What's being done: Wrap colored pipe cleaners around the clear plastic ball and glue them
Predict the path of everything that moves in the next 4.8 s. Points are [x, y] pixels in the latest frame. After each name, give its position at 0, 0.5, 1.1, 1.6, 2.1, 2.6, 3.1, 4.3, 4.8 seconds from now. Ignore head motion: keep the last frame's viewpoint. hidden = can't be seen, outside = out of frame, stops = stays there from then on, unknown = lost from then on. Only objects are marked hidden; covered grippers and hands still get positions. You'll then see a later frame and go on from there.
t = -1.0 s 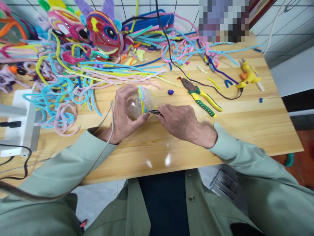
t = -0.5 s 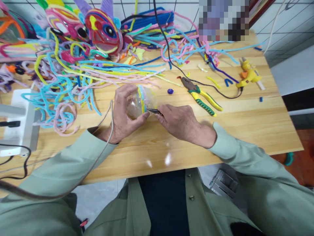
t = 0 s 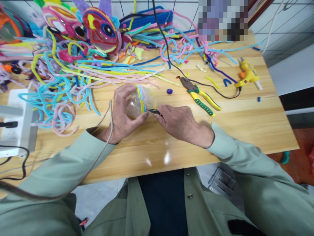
clear plastic ball wrapped with pipe cleaners: [139, 102] [141, 102] [145, 100] stops

